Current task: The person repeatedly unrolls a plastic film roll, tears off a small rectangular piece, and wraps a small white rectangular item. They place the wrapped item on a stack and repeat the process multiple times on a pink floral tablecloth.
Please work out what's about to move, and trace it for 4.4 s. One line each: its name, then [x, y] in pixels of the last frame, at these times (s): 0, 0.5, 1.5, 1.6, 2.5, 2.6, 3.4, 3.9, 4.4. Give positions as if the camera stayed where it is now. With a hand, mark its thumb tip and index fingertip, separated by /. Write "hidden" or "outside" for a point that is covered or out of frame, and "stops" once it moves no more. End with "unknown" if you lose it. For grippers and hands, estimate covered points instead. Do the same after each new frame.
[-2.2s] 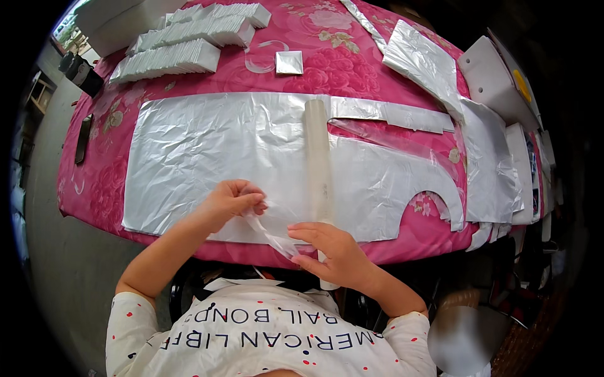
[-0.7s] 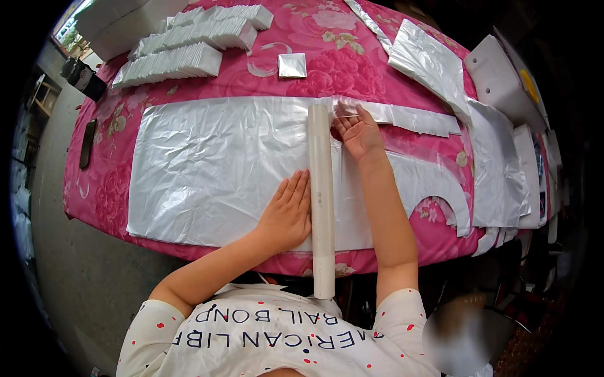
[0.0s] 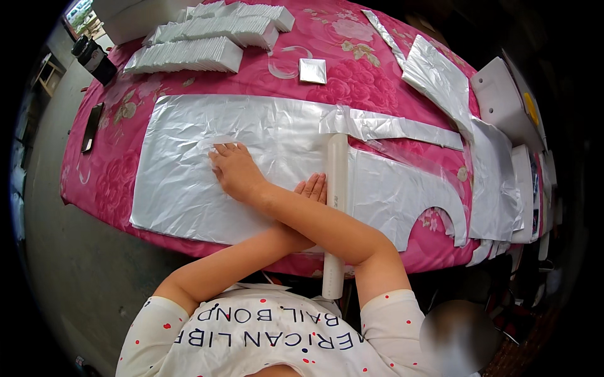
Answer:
white plastic pipe: [337, 211] [337, 211] [332, 202] [330, 204] [161, 188] [154, 184] [210, 167] [251, 169] [239, 229]
thin white plastic sheet: [250, 170] [241, 168] [240, 170] [237, 171] [166, 168] [160, 167] [222, 140] [263, 139] [258, 203]
left hand: [325, 217]/[324, 183] [315, 207]/[309, 165] [280, 202]/[268, 159] [274, 204]/[261, 162] [166, 258]/[141, 234] [167, 256]/[140, 232] [231, 258]/[229, 239] [233, 222]/[238, 208] [217, 275]/[230, 275]
right hand: [208, 169]/[210, 149] [362, 146]/[365, 124] [340, 223]/[339, 196] [339, 226]/[337, 195] [151, 201]/[140, 178] [136, 193]/[129, 168] [199, 153]/[208, 130] [227, 173]/[242, 153] [313, 130]/[308, 133]

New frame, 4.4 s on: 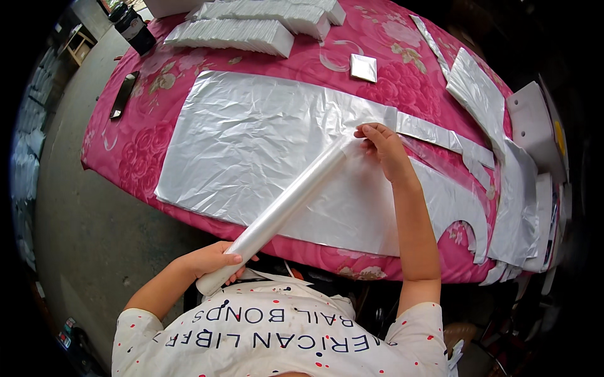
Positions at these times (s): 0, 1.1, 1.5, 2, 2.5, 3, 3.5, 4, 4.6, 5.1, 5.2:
white plastic pipe: [276, 215] [252, 257] [318, 191] [325, 166] [411, 142] [335, 162] [343, 120] stops
thin white plastic sheet: [300, 191] [390, 167] [338, 162] [335, 156] [330, 177] [328, 181] [325, 179] [317, 224] [330, 156] [332, 165] [335, 172]
left hand: [245, 259]/[255, 261] [203, 283]/[216, 278] [286, 200]/[297, 177] [310, 271]/[326, 227] [309, 276]/[331, 230] [295, 259]/[322, 235] [293, 255]/[313, 246] [307, 218]/[320, 189] [321, 216]/[324, 176] [311, 188]/[324, 167] [310, 194]/[326, 176]
right hand: [364, 127]/[358, 129] [444, 135]/[441, 137] [375, 111]/[374, 113] [372, 112]/[373, 107] [419, 164]/[424, 141] [359, 176]/[353, 153] [345, 217]/[323, 198] [336, 210]/[330, 196] [339, 188]/[348, 174] [350, 178]/[338, 158] [350, 179]/[337, 163]

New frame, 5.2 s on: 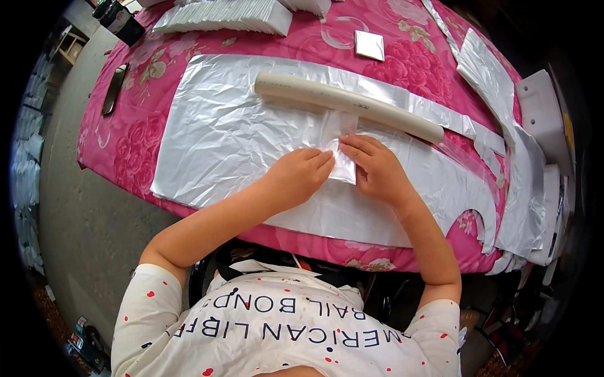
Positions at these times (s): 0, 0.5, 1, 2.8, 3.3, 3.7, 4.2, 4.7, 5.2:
white plastic pipe: [351, 102] [351, 102] [351, 102] [351, 102] [362, 112] [385, 176] [397, 191] [390, 190] [390, 191]
thin white plastic sheet: [342, 158] [334, 173] [332, 155] [375, 53] [384, 51] stops
thin white plastic sheet: [288, 139] [288, 139] [288, 139] [288, 139] [288, 139] [288, 139] [358, 155] [351, 155] [362, 159]
left hand: [315, 182]/[332, 162] [314, 190]/[321, 159] [318, 165]/[310, 120] [266, 232]/[269, 211] [295, 223]/[306, 201] [368, 222]/[383, 175] [382, 235]/[401, 194] [381, 236]/[395, 193] unknown
right hand: [358, 166]/[344, 148] [349, 183]/[345, 177] [343, 158]/[348, 173] [381, 65]/[378, 68] [391, 143]/[396, 117] [402, 219]/[411, 193] [484, 217]/[488, 213] [484, 217]/[486, 216] [493, 217]/[501, 212]

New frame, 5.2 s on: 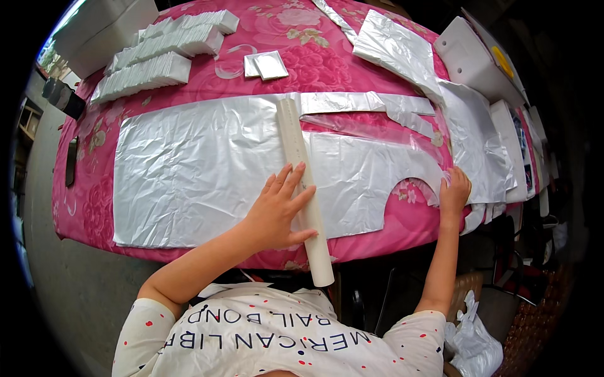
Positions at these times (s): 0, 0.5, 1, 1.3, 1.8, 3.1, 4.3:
thin white plastic sheet: [257, 168] [257, 169] [255, 169] [251, 169] [227, 181] [223, 172] [213, 174]
right hand: [444, 178]/[451, 169] [424, 172]/[428, 162] [425, 178]/[431, 175] [326, 211]/[324, 194] [305, 264]/[326, 246] [326, 94]/[317, 94] [212, 194]/[206, 157]

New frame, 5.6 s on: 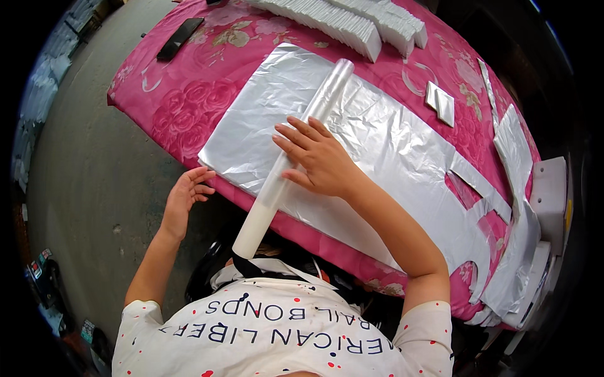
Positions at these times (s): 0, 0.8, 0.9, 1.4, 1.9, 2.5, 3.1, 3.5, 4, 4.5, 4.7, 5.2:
white plastic pipe: [291, 156] [274, 135] [311, 133] [379, 137] [380, 147] [366, 149] [371, 157] [321, 198] [310, 213] [302, 227] [277, 242] [366, 211]
thin white plastic sheet: [288, 132] [285, 107] [325, 105] [395, 121] [393, 130] [383, 128] [389, 134] [347, 179] [337, 204] [380, 189] [423, 191] [385, 189]
left hand: [185, 175]/[205, 167] [232, 229]/[269, 210] [276, 224]/[291, 199] [333, 195]/[324, 191] [341, 220]/[336, 205] [343, 219]/[338, 209] [343, 184]/[340, 191] [285, 239]/[283, 235] [269, 257]/[269, 242] [255, 266]/[264, 252] [227, 272]/[242, 261] [336, 215]/[353, 196]
right hand: [283, 170]/[280, 139] [281, 95]/[275, 85] [311, 93]/[312, 82] [375, 126]/[379, 110] [368, 174]/[362, 140] [356, 194]/[357, 164] [335, 210]/[344, 199] [404, 178]/[397, 172] [399, 168]/[397, 175] [449, 163]/[445, 167] [478, 175]/[474, 178] [441, 148]/[438, 152]

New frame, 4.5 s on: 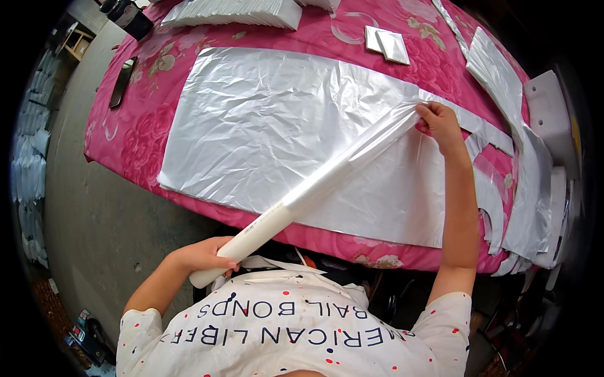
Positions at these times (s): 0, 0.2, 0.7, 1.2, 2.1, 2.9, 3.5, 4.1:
white plastic pipe: [276, 219] [257, 240] [324, 187] [340, 176] [434, 141] [372, 98] stops
thin white plastic sheet: [351, 156] [405, 145] [354, 155] [362, 146] [354, 162] [346, 169] [334, 227] [359, 147]
left hand: [236, 268]/[247, 252] [214, 279]/[231, 266] [294, 200]/[306, 175] [319, 254]/[342, 205] [326, 261]/[356, 219] [307, 252]/[337, 238] [316, 230]/[340, 213] [331, 170]/[331, 141]
right hand: [418, 107]/[416, 112] [461, 110]/[457, 115] [403, 92]/[402, 98] [394, 89]/[394, 89] [435, 169]/[445, 146] [383, 120]/[379, 95] [355, 208]/[346, 190] [362, 174]/[362, 180]

